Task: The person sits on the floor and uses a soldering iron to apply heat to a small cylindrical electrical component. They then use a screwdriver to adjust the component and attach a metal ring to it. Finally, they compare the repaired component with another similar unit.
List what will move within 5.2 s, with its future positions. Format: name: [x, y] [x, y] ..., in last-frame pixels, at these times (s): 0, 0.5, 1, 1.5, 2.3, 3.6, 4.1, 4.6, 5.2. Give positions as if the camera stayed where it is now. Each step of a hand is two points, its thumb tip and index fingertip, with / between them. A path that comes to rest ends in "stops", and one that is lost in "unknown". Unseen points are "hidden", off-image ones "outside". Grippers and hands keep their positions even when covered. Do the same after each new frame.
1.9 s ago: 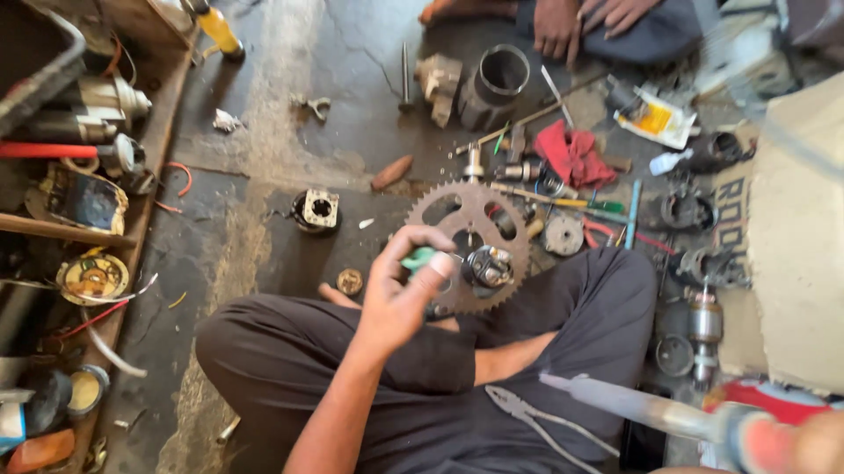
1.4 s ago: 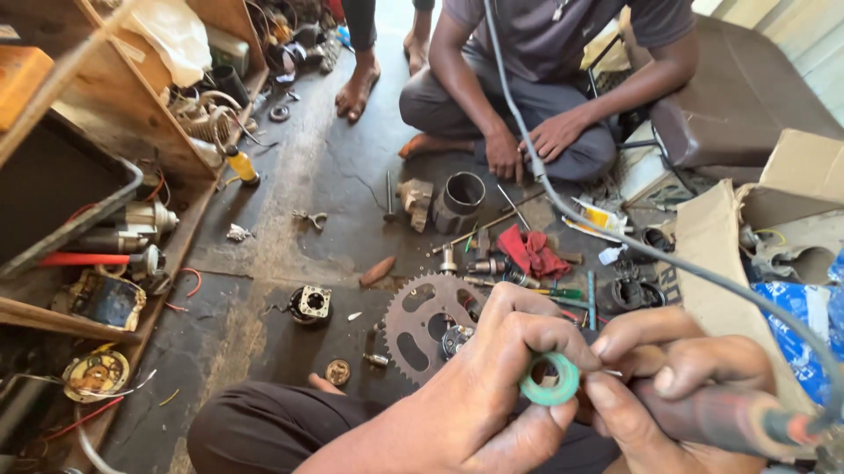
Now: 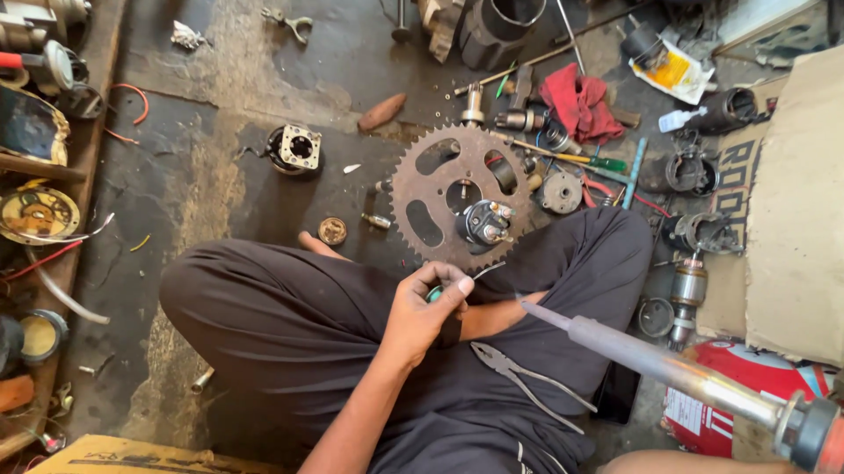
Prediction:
soldering iron with orange handle: [705, 384] [674, 362] [656, 347] [629, 333] [630, 327] [638, 325] [632, 332] [628, 335] [662, 352]
green spool of solder wire: [437, 295] [450, 300] [452, 291] [454, 289] [451, 288] [459, 283] stops
left hand: [467, 283]/[464, 287] [474, 282]/[460, 276] [476, 277]/[461, 270] [476, 273]/[461, 271] [475, 272]/[460, 270] [485, 263]/[469, 263] stops
right hand: [833, 416]/[841, 424] [813, 425]/[811, 427] [807, 418]/[802, 417] [789, 402]/[782, 398] [794, 408]/[783, 402] [777, 417]/[760, 405] [781, 419]/[753, 406] [781, 415]/[746, 409] [812, 418]/[772, 405]

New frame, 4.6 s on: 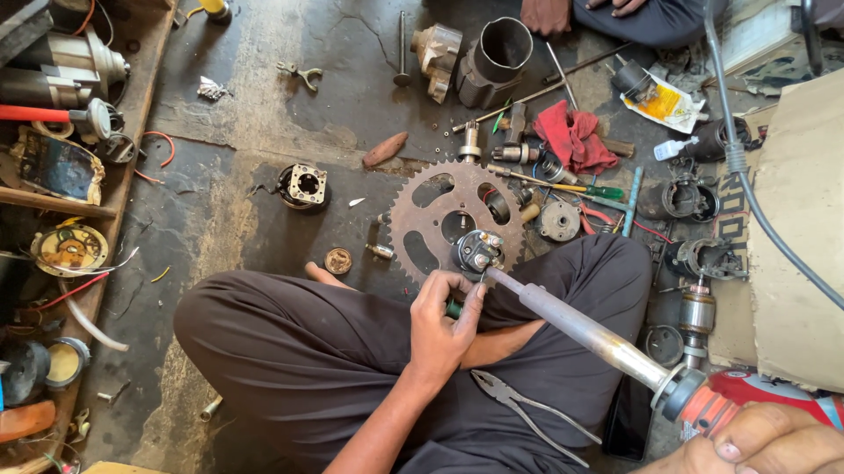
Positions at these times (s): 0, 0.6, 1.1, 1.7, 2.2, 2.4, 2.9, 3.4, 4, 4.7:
soldering iron with orange handle: [633, 363] [667, 381] [651, 369] [646, 366] [643, 361] [642, 361] [637, 368] stops
green spool of solder wire: [454, 308] [451, 310] [449, 322] [437, 302] [437, 298] [438, 299] [443, 299] stops
left hand: [482, 289]/[467, 290] [482, 288]/[467, 291] [455, 290]/[456, 297] [462, 294]/[459, 298] [464, 289]/[459, 293] [465, 289]/[460, 291] [468, 287]/[462, 290] stops
right hand: [796, 448]/[758, 441] [828, 451]/[784, 436] [836, 457]/[790, 434] [815, 444]/[784, 436] [808, 443]/[779, 437] [806, 445]/[775, 438] [809, 454]/[775, 447] [797, 454]/[777, 451] [810, 466]/[804, 453] [812, 467]/[800, 453]

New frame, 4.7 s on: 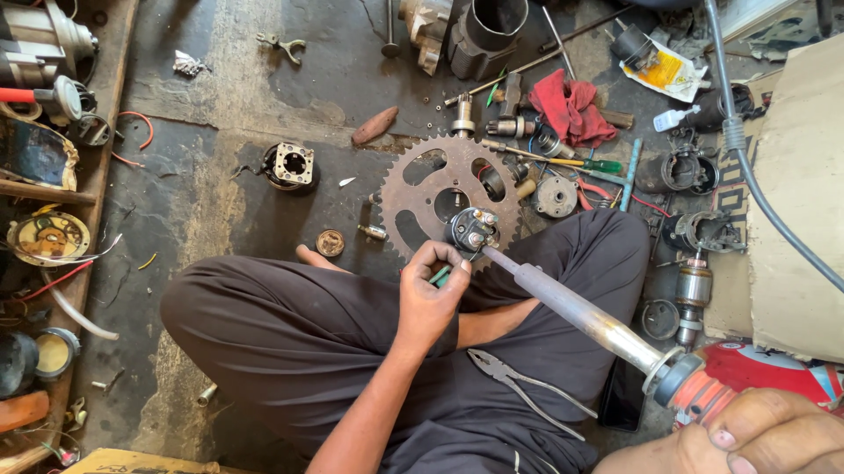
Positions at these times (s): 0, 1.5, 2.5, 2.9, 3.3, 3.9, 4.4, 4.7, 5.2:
soldering iron with orange handle: [628, 345] [631, 338] [629, 336] [629, 336] [626, 340] [620, 343] [652, 363] [668, 353] [646, 350]
left hand: [466, 264]/[460, 266] [467, 263]/[461, 264] [469, 258]/[461, 263] [471, 259]/[462, 263] [469, 260]/[462, 263] [472, 257]/[465, 262] [441, 267]/[448, 268] [452, 275]/[450, 274] [468, 268]/[462, 267]
right hand: [804, 435]/[793, 422] [817, 431]/[791, 416] [805, 433]/[771, 415] [808, 412]/[769, 406] [803, 425]/[787, 452] [782, 426]/[769, 430] [810, 430]/[795, 436] [822, 429]/[806, 432] [821, 425]/[804, 426]

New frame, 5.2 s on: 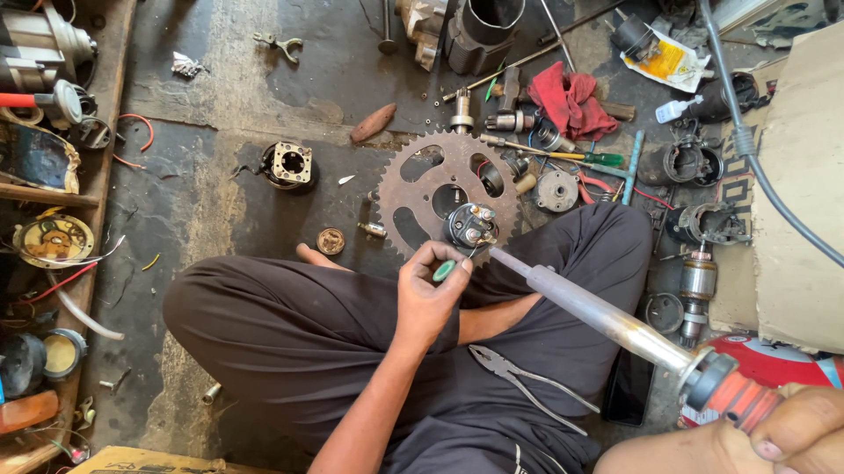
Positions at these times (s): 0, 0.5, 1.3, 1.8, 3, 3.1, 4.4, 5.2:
soldering iron with orange handle: [649, 344] [631, 330] [623, 337] [655, 352] [636, 335] [632, 332] [626, 331] [640, 321]
left hand: [468, 264]/[462, 264] [470, 258]/[466, 259] [472, 256]/[466, 257] [460, 262]/[452, 257] [469, 260]/[431, 228] [468, 260]/[430, 228] [471, 260]/[433, 225] [472, 260]/[436, 224]
right hand: [828, 418]/[810, 419] [815, 416]/[796, 415] [780, 419]/[769, 418] [792, 425]/[783, 422] [809, 420]/[787, 414] [806, 419]/[782, 412] [814, 424]/[782, 418] [836, 436]/[812, 419]

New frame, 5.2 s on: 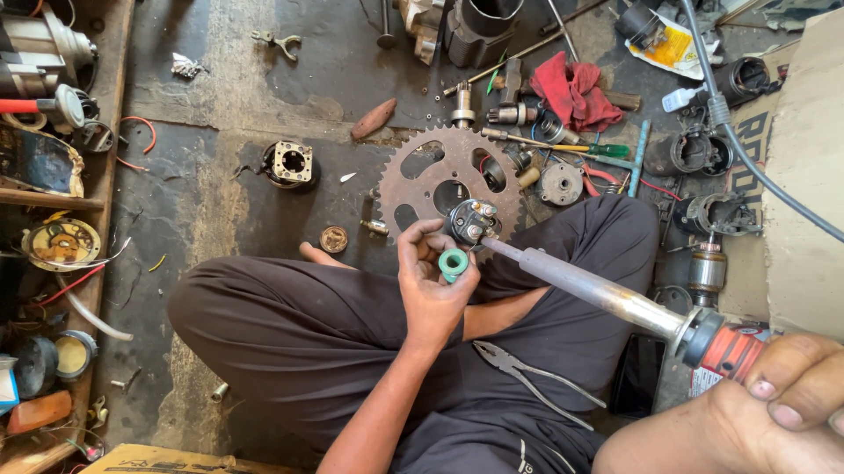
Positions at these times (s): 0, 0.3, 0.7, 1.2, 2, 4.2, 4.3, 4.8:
soldering iron with orange handle: [648, 315] [643, 319] [638, 320] [632, 322] [769, 304] hidden [661, 330] [638, 321]
green spool of solder wire: [452, 263] [455, 260] [454, 260] [449, 259] [581, 270] [441, 282] [442, 281] [448, 281]
left hand: [475, 257]/[438, 221] [476, 254]/[439, 219] [477, 253]/[439, 217] [470, 252]/[440, 224] [607, 287]/[601, 210] [467, 262]/[460, 269] stops
right hand: outside/[826, 414] outside/[825, 422] [827, 433]/[813, 430] [831, 433]/[805, 443] [720, 383]/[811, 360] unknown

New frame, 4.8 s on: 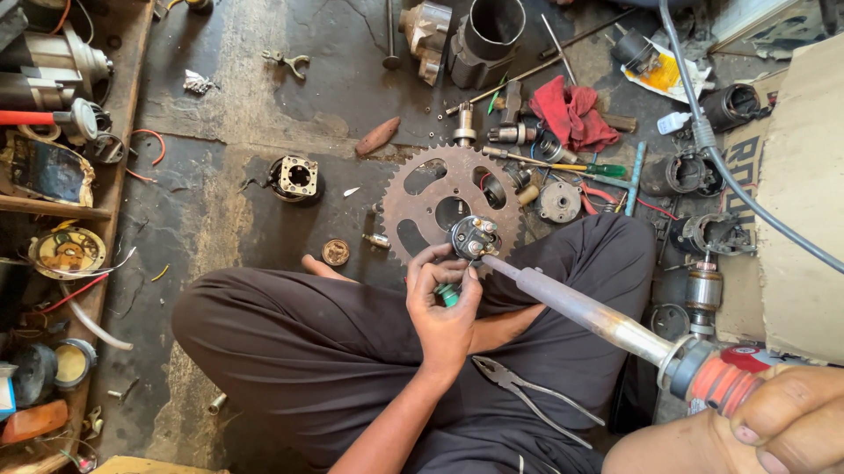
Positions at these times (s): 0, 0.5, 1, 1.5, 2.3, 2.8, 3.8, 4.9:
soldering iron with orange handle: [636, 338] [633, 333] [629, 335] [628, 335] [633, 334] [637, 327] [666, 339] [637, 337]
right hand: outside/[837, 434] [830, 435]/[820, 438] [826, 442]/[813, 448] [832, 442]/[814, 451] [829, 446]/[808, 449] outside/[813, 442] outside/[833, 443] outside/[833, 439]

